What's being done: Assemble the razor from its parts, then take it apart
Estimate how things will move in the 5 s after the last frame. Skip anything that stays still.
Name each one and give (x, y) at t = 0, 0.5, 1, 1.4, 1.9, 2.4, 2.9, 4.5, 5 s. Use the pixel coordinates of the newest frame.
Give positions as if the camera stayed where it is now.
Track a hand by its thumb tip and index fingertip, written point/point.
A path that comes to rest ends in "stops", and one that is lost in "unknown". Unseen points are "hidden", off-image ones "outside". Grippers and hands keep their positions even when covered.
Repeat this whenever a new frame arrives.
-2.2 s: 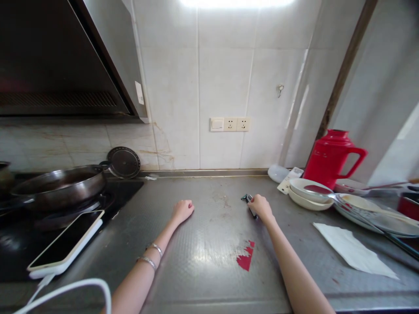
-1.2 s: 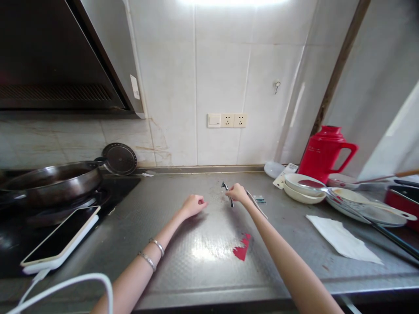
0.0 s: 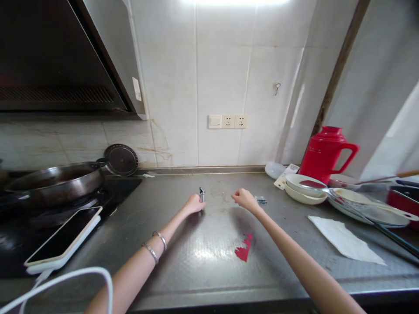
white toothbrush: (254, 201) (258, 205) (257, 204) (234, 201) (214, 204) stops
razor cartridge in clear case: (261, 200) (261, 200) (261, 200) (261, 200) (261, 200) (261, 200) (261, 200) hidden (218, 198)
left hand: (204, 204)/(201, 210) (203, 208)/(200, 210) (203, 203)/(201, 207) (202, 202)/(200, 208) (197, 199)/(199, 206) (196, 199)/(197, 204) (196, 198)/(197, 203) (196, 199)/(197, 204) (204, 201)/(199, 208)
right hand: (233, 196)/(235, 203) (257, 203)/(263, 207) (258, 206)/(260, 207) (234, 204)/(237, 207) (215, 206)/(217, 208) (227, 192)/(231, 197) (267, 204)/(265, 193) unknown

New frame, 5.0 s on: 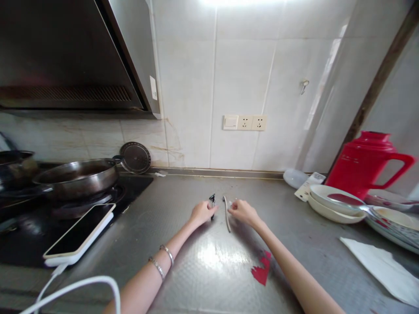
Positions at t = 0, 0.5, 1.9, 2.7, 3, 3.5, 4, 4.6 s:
left hand: (217, 206)/(210, 213) (215, 212)/(211, 215) (185, 197)/(183, 202) (183, 198)/(182, 203) (184, 197)/(182, 203) (184, 198)/(183, 202) (216, 201)/(211, 202) (210, 191)/(213, 197)
right hand: (231, 209)/(233, 213) (227, 215)/(229, 217) (250, 205)/(252, 211) stops

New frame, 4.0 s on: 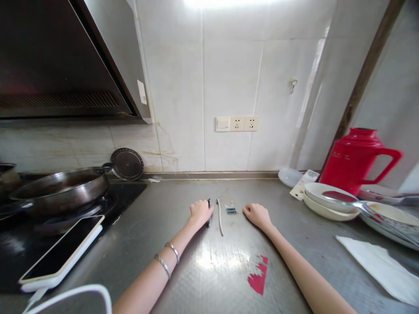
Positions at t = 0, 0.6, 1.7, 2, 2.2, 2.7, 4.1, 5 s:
black and silver razor handle: (209, 210) (204, 203) (200, 206) (200, 204) (199, 202) (203, 199) (205, 200) (212, 201)
white toothbrush: (219, 216) (219, 216) (219, 216) (219, 216) (219, 216) (219, 216) (228, 198) (228, 196)
left hand: (211, 205)/(206, 207) (204, 196)/(207, 202) (201, 196)/(201, 206) (201, 196)/(202, 205) (200, 194)/(204, 200) (207, 194)/(207, 194) (209, 196)/(208, 196) (216, 205)/(211, 204)
right hand: (246, 208)/(248, 215) (246, 208)/(248, 215) (246, 208)/(248, 215) (246, 208)/(248, 215) (246, 208)/(248, 215) (239, 202)/(242, 210) (227, 196)/(230, 200) (232, 199)/(226, 194)

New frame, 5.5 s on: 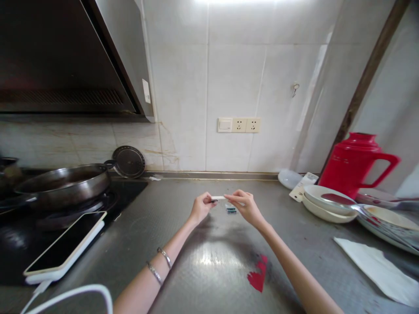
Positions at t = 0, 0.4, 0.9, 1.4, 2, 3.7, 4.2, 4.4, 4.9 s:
black and silver razor handle: (212, 202) (214, 200) (213, 203) (213, 202) (213, 204) (210, 201) (208, 191) (210, 193) (213, 193)
white toothbrush: (227, 198) (230, 196) (230, 196) (228, 197) (228, 197) (234, 192) (230, 194) (229, 197) (229, 202)
left hand: (217, 204)/(212, 202) (218, 204)/(213, 202) (218, 204)/(213, 202) (218, 205)/(213, 203) (220, 205)/(213, 202) (216, 198)/(211, 198) (208, 192)/(212, 196) (210, 194)/(213, 198) (213, 196)/(215, 200)

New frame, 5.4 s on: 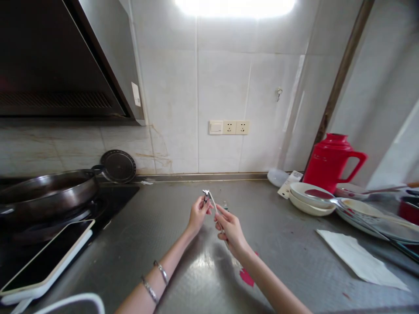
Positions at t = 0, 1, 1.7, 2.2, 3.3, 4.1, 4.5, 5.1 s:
black and silver razor handle: (206, 198) (210, 202) (209, 199) (205, 203) (209, 207) stops
white toothbrush: (217, 211) (220, 209) (217, 212) (229, 188) (225, 197) (223, 199) (226, 197) (230, 196)
right hand: (216, 212)/(217, 202) (217, 212)/(218, 203) (218, 213)/(220, 202) (233, 188)/(228, 192) (228, 193)/(225, 204) (227, 194)/(225, 204) (229, 193)/(226, 203) (227, 194)/(225, 194)

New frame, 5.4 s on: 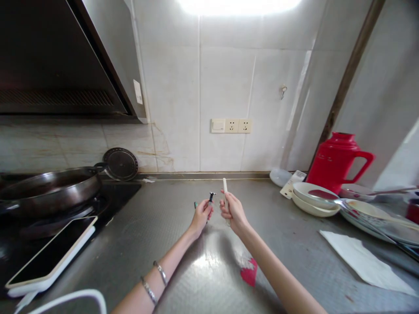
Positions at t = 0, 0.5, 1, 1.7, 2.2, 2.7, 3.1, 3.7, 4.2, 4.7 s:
white toothbrush: (226, 196) (214, 215) (214, 212) (217, 211) (224, 192) (225, 195) (223, 201) stops
left hand: (214, 205)/(214, 202) (213, 206)/(213, 202) (214, 208)/(214, 203) (214, 206)/(214, 202) (212, 204)/(212, 202) (213, 206)/(212, 207) (214, 207)/(216, 213) (210, 203)/(212, 210) (212, 207)/(214, 212) (214, 206)/(215, 212)
right hand: (225, 193)/(222, 191) (214, 209)/(211, 217) (213, 207)/(210, 212) (216, 207)/(212, 212) (225, 191)/(219, 191) (225, 192)/(227, 202) (218, 197)/(224, 208) unknown

